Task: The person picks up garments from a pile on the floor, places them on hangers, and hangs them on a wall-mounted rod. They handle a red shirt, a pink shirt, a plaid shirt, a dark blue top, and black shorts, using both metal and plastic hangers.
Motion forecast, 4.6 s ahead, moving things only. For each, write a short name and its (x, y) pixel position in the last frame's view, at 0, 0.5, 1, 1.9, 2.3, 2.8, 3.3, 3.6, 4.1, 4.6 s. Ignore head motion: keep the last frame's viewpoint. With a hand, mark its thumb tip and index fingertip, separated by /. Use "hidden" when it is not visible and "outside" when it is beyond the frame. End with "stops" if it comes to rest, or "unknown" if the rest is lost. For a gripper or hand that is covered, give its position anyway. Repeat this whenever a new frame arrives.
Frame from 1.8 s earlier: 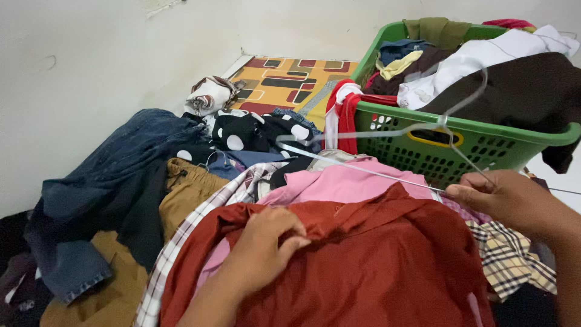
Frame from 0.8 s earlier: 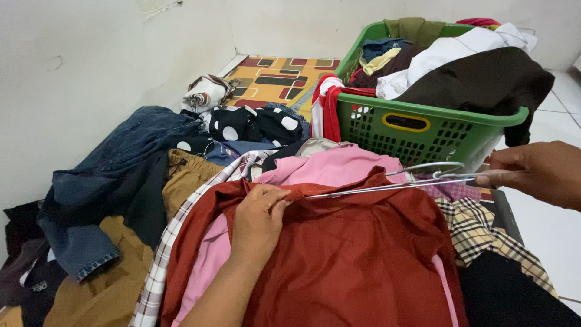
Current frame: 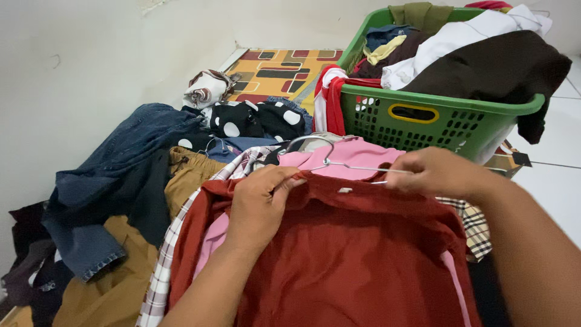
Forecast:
red long-sleeved shirt: (345, 259) (339, 271) (338, 269) (340, 244) (326, 231) (300, 96) hidden hidden hidden hidden
metal wire hanger: (329, 168) (329, 176) (309, 156) (299, 142) (284, 115) outside hidden hidden hidden hidden
left hand: (293, 181)/(298, 173) (289, 186)/(293, 177) (276, 175)/(274, 170) (268, 167)/(268, 163) (251, 141)/(252, 140) outside unknown
right hand: (388, 181)/(394, 182) (373, 212)/(374, 201) (397, 204)/(390, 197) (393, 168)/(391, 166) (367, 150)/(371, 143) outside unknown

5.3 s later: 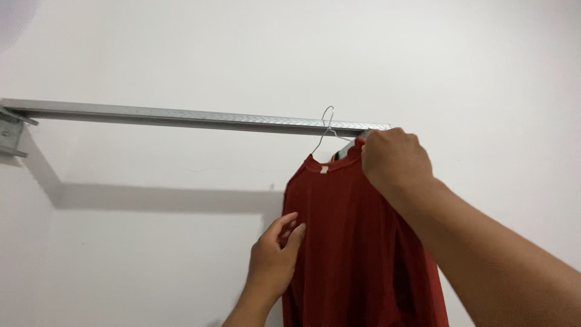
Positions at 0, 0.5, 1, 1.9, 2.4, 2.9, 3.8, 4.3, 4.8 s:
red long-sleeved shirt: (354, 245) (309, 261) (307, 287) (355, 276) (363, 303) (357, 307) outside hidden hidden
metal wire hanger: (330, 133) (291, 140) (286, 135) (327, 136) (321, 159) hidden hidden hidden hidden
left hand: (303, 225)/(296, 218) (313, 135)/(291, 160) (301, 168)/(294, 176) (351, 166)/(348, 173) (363, 198)/(348, 193) outside outside unknown
right hand: (370, 142)/(379, 160) (297, 172)/(292, 179) (313, 163)/(302, 154) (361, 153)/(342, 172) (375, 180)/(364, 181) outside unknown

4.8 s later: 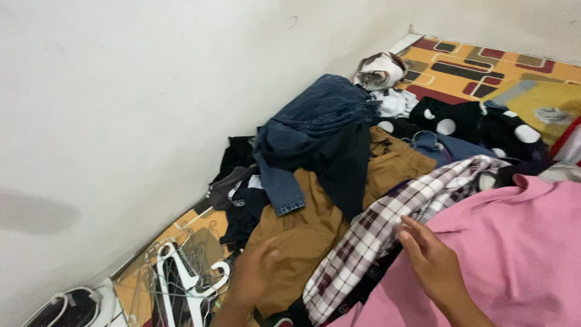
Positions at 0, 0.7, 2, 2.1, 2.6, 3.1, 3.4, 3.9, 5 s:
pink shirt: (499, 259) (499, 259) (499, 259) (499, 259) (499, 259) outside outside outside outside
metal wire hanger: hidden hidden (406, 141) (463, 115) outside outside outside outside (557, 236)
left hand: (275, 254)/(272, 240) (197, 304)/(188, 302) (425, 248)/(429, 232) (477, 248)/(484, 228) (486, 214)/(475, 186) (517, 261)/(523, 256) outside/(573, 326) (491, 240)/(494, 229) (543, 250)/(548, 238)
right hand: (405, 235)/(405, 219) (338, 265)/(338, 253) (404, 196)/(372, 185) (448, 182)/(416, 167) outside outside outside outside outside

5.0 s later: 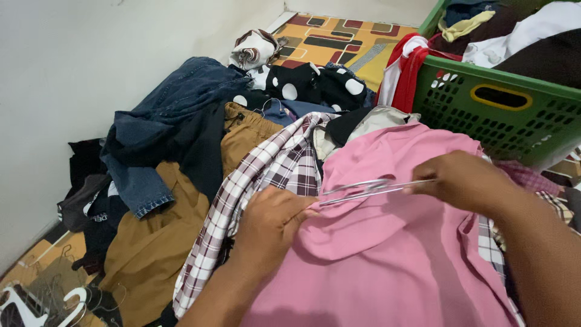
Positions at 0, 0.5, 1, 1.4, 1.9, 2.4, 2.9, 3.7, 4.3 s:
pink shirt: (381, 241) (371, 242) (381, 250) (363, 249) (359, 244) (301, 152) (301, 211) (336, 264) (346, 270)
metal wire hanger: (363, 190) (339, 199) (327, 250) (322, 214) (294, 146) outside (287, 44) (417, 257) (423, 260)
left hand: (311, 214)/(314, 200) (291, 215)/(298, 202) (280, 262)/(295, 246) (259, 228)/(266, 218) (260, 176)/(257, 165) outside (201, 83)/(224, 70) (306, 281)/(319, 262) (360, 303)/(362, 278)
right hand: (405, 193)/(418, 192) (404, 170)/(398, 165) (373, 214)/(371, 181) (384, 193)/(378, 190) (414, 145)/(401, 147) outside (468, 84)/(445, 96) (415, 208)/(413, 204) (421, 213)/(416, 207)

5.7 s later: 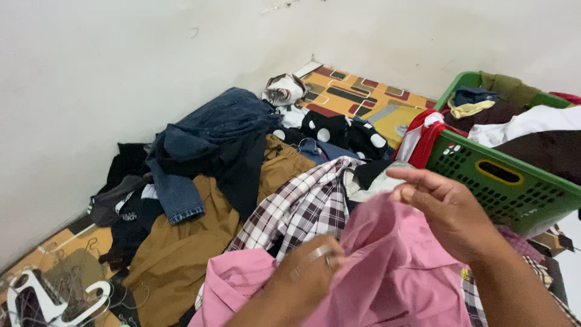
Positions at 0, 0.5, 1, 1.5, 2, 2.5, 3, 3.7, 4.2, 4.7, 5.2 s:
pink shirt: (381, 272) (343, 210) (423, 43) outside hidden hidden hidden hidden hidden hidden hidden
metal wire hanger: (318, 257) (319, 57) outside hidden hidden hidden hidden hidden hidden hidden outside
left hand: (342, 271)/(346, 261) (355, 58)/(335, 60) outside unknown
right hand: (407, 192)/(391, 177) (430, 120)/(418, 120) outside unknown

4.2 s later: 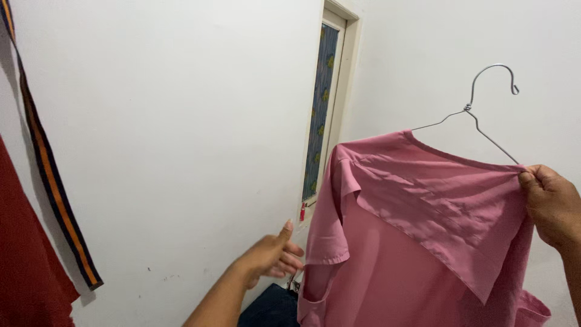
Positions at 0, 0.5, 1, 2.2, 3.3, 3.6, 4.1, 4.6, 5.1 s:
pink shirt: (418, 236) (390, 234) (362, 263) (420, 307) (357, 269) (349, 271) (377, 288) (386, 281) (339, 261)
metal wire hanger: (465, 123) (460, 139) (467, 238) (425, 239) (423, 274) (509, 225) (398, 279) (414, 308) (367, 319)
left hand: (290, 222)/(298, 252) (303, 182)/(292, 175) (299, 140)/(286, 132) (359, 245)/(355, 248) (339, 182)/(343, 194) (336, 191)/(339, 197) (362, 201)/(365, 203) (356, 182)/(362, 182) (331, 136)/(334, 140)
right hand: (524, 173)/(515, 182) (506, 201)/(493, 211) (495, 294)/(486, 302) (508, 277)/(501, 288) (457, 290)/(453, 295) (532, 271)/(515, 275) (428, 247)/(420, 243) (425, 296)/(414, 283) (389, 321)/outside

